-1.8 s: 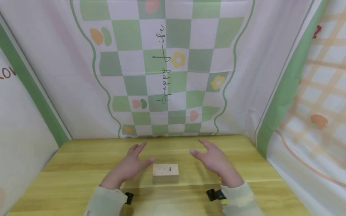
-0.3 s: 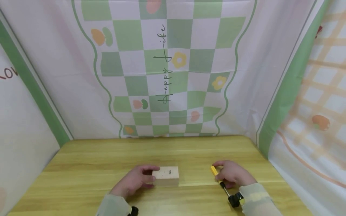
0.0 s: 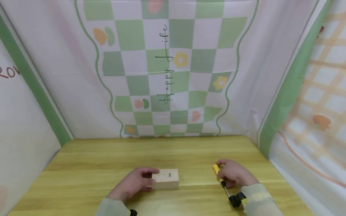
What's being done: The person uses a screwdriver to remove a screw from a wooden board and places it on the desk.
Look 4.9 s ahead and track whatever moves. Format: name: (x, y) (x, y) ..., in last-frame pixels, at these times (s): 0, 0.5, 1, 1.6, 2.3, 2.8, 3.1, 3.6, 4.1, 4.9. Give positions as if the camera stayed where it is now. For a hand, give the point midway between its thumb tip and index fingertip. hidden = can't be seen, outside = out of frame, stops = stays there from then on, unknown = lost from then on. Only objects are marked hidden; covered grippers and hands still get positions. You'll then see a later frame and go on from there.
yellow-handled screwdriver: (222, 180) (214, 162) (193, 150) (177, 157) (170, 159) stops
right hand: (224, 172) (222, 153) (205, 141) (186, 147) (174, 152) (172, 152) (171, 148) (172, 147) (172, 150) (174, 146)

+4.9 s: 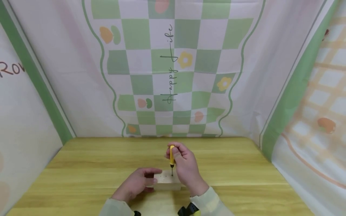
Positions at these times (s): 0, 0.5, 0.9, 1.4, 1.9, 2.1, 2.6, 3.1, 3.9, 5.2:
right hand: (177, 146) (171, 151) (174, 154) (176, 152) (173, 153) (172, 153) (175, 152) (175, 154) (178, 153) (178, 158)

